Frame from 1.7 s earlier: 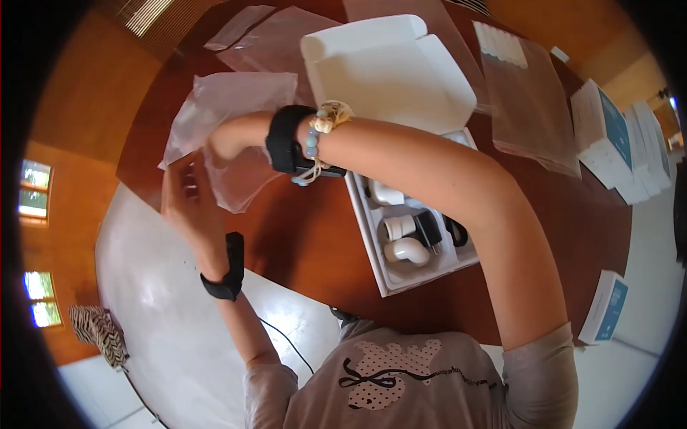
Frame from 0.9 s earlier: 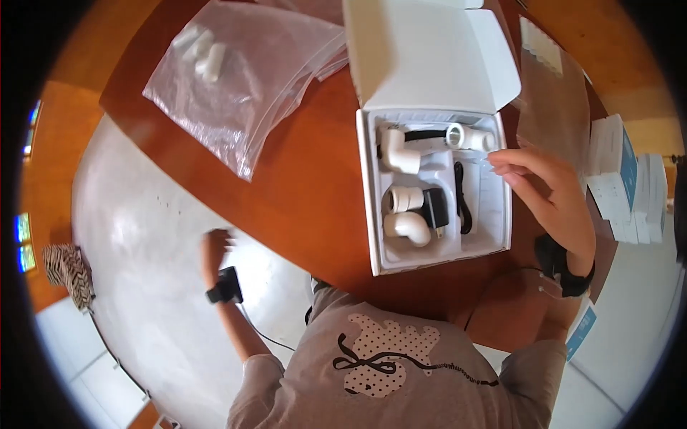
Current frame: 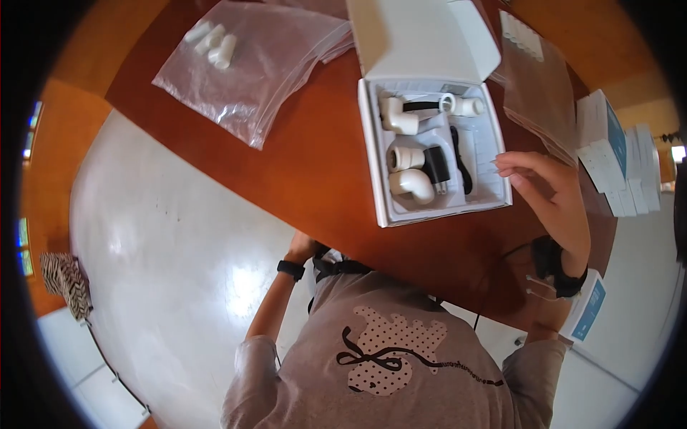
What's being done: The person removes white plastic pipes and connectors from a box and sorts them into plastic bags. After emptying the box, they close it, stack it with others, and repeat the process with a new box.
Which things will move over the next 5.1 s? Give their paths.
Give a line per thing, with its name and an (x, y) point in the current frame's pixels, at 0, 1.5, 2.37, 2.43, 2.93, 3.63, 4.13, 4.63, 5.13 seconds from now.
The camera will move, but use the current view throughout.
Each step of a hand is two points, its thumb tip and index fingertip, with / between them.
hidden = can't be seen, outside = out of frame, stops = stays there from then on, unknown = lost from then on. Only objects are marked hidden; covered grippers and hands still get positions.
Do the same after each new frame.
white plastic elbow connector: (397, 117) (447, 118) (441, 41) (427, 43) (361, 42) outside outside stops
white threaded elbow connector: (460, 105) hidden (424, 25) (411, 27) (344, 42) outside outside stops
white rounded elbow connector: (413, 184) (413, 184) (413, 184) (413, 184) (413, 184) (413, 184) (413, 184) (428, 190) (416, 44)
left hand: (327, 236)/(328, 222) (447, 136)/(453, 80) (362, 28)/(358, 18) (360, 23)/(357, 16) (337, 2)/(331, 1) outside outside (314, 61)/(307, 28) (326, 18)/outside
right hand: (515, 175)/(503, 159) (452, 46)/(410, 64) outside outside/(418, 1) (357, 6)/(354, 13) outside (437, 173)/(460, 145) (442, 192)/(424, 157) (405, 39)/(407, 33)

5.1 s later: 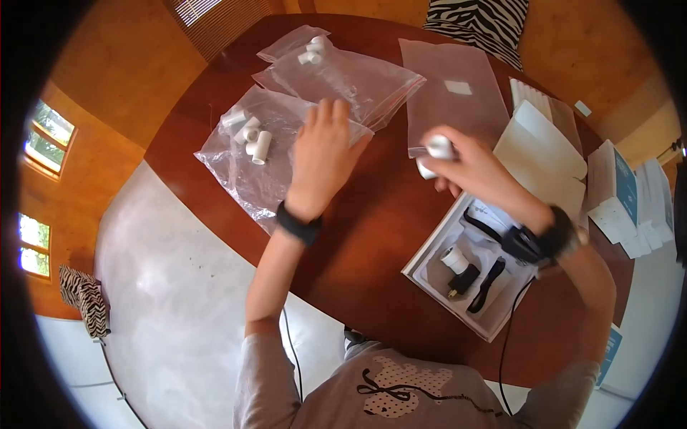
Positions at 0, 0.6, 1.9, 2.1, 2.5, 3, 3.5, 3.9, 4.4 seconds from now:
blue and white cardboard box: (478, 252) (478, 252) (478, 252) (478, 252) (478, 252) (484, 251) (482, 275) (467, 295) (452, 292)
clear zip bag with white label: (453, 94) (453, 94) (459, 84) (459, 80) (433, 75) (437, 93) stops
white rounded elbow connector: (434, 156) (366, 72) hidden hidden hidden hidden hidden hidden hidden
white straight coupling: (455, 260) (455, 260) (452, 148) (443, 113) (429, 68) stops
left hand: (353, 135)/(343, 115) (357, 70)/(354, 61) (442, 108)/(441, 101) (450, 83)/(454, 77) (430, 82)/(429, 79) (518, 129)/(503, 130) (461, 146)/(481, 145) (464, 194)/(486, 193) (431, 316)/(467, 254)
right hand: (423, 162)/(424, 151) (371, 86)/(368, 90) (462, 159)/(458, 150) (452, 108)/(450, 104) (489, 115)/(485, 118) (598, 212)/(578, 201) (584, 264)/(573, 236) (569, 298)/(555, 272) (499, 334)/(523, 295)

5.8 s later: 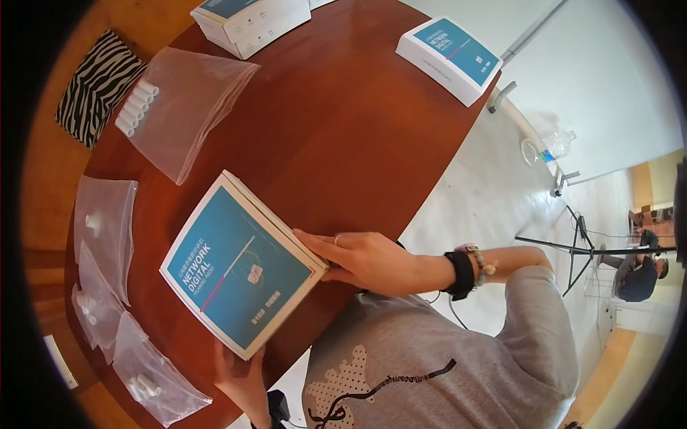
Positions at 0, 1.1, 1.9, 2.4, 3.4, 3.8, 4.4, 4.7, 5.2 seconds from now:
blue and white cardboard box: (245, 264) (398, 90) stops
blue and white cardboard box: (250, 16) (250, 16) (180, 96) (166, 273) (142, 294) (184, 265) (145, 278) (165, 267) (173, 257)
bunch of short white pipes: hidden hidden hidden hidden hidden hidden (146, 254) (160, 240) (139, 231)
left hand: (258, 347)/(219, 327) (255, 46)/(244, 46) (141, 158)/(160, 148) (192, 339)/(178, 325) unknown
right hand: (325, 280)/(299, 230) (394, 13)/outside (255, 87)/(199, 69) (228, 260)/(192, 264) (146, 178)/(149, 32) (238, 270)/(212, 202) (161, 250)/(142, 230) (187, 244)/(166, 220) (167, 241)/(148, 203)

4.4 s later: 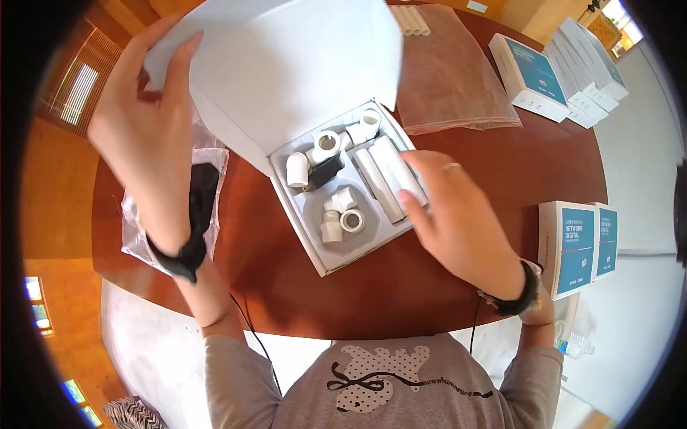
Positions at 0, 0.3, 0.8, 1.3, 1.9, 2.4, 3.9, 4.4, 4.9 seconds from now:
clear zip bag of pipes: (451, 73) (451, 73) (451, 73) (458, 60) (457, 44) (449, 33) (443, 43) (435, 57) (435, 57)
bunch of short white pipes: (389, 177) (370, 161) (383, 142) (494, 148) (482, 77) (438, 12) (431, 10) (424, 10) hidden
left hand: (185, 50)/(179, 30) (238, 48)/(212, 20) (434, 60)/(433, 42) (454, 100)/(459, 85) (474, 55)/(482, 46) (471, 70)/(483, 62) (470, 78)/(472, 73) (361, 124)/(351, 110) (347, 235)/(339, 195)
right hand: (410, 194)/(414, 160) (382, 186)/(390, 152) (386, 174)/(401, 128) (487, 135)/(481, 128) (471, 61)/(466, 55) (441, 21)/(438, 13) (477, 108)/(476, 101) (440, 116)/(448, 114) (356, 229)/(336, 197)

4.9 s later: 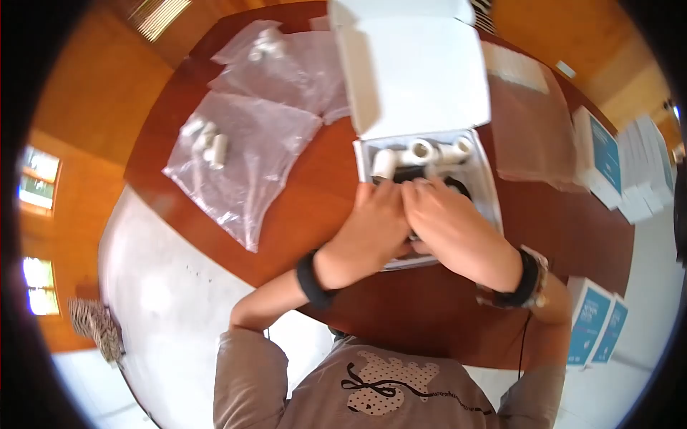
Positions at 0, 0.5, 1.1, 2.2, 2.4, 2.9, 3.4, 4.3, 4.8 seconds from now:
blue and white cardboard box: (427, 188) (427, 188) (466, 209) (514, 228) stops
clear zip bag with white label: (327, 75) (327, 75) (327, 75) (379, 56) (373, 48) (378, 43) (375, 57) stops
bunch of white couplings: (414, 229) (415, 234) hidden (464, 179) (355, 93) (367, 60) (374, 39) stops
white plastic elbow connector: (384, 163) (384, 163) (384, 163) (384, 163) (384, 163) (384, 163) (384, 163) (440, 227) (470, 265)
white threaded elbow connector: (455, 151) (455, 151) (455, 151) (455, 151) (455, 151) (455, 151) (455, 151) (556, 178) (426, 303)
left hand: (409, 241)/(416, 202) (404, 234)/(412, 212) (418, 249)/(427, 231) (363, 68)/(366, 59) (357, 62)/(365, 51) (345, 46)/(352, 30) (485, 184)/(495, 169) (483, 238)/(488, 204) (448, 293)/(458, 243)
right hand: (422, 240)/(418, 203) (418, 238)/(381, 184) (460, 256)/(449, 231) (485, 146)/(452, 160) (387, 69)/(361, 77) (352, 48)/(345, 58) (540, 178)/(540, 172) (558, 186)/(559, 177) (452, 261)/(442, 218)

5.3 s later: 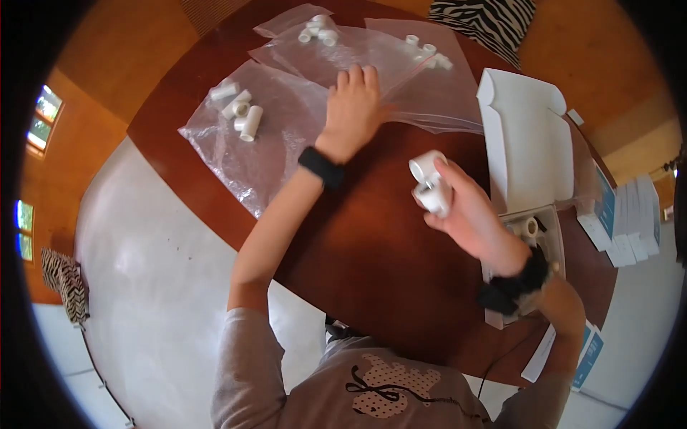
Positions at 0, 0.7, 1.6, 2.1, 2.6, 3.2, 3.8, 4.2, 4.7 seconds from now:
blue and white cardboard box: (524, 247) (524, 247) (524, 247) (524, 247) (524, 247) (524, 247) (521, 241) (518, 228) (519, 238)
clear zip bag of tee connectors: (263, 129) (263, 129) (263, 129) (265, 126) (273, 132) (333, 135) stops
white plastic elbow connector: (427, 167) (330, 35) hidden hidden hidden hidden hidden hidden hidden
white threaded tee connector: (528, 227) (528, 227) (522, 230) (477, 214) (244, 134) hidden hidden hidden hidden
left hand: (383, 101)/(373, 80) (326, 34)/(325, 26) (319, 167)/(299, 136) (286, 140)/(276, 140) (223, 119)/(227, 107) (435, 153)/(420, 135) (517, 140)/(506, 135) (495, 167)/(506, 153) (521, 131)/(508, 155)
right hand: (441, 161)/(429, 162) (323, 37)/(319, 31) (524, 236)/(536, 224) (480, 210)/(486, 200) (250, 135)/(253, 127) (543, 167)/(546, 168) (580, 165)/(594, 151) (568, 251)/(575, 220) (600, 244)/(574, 230)

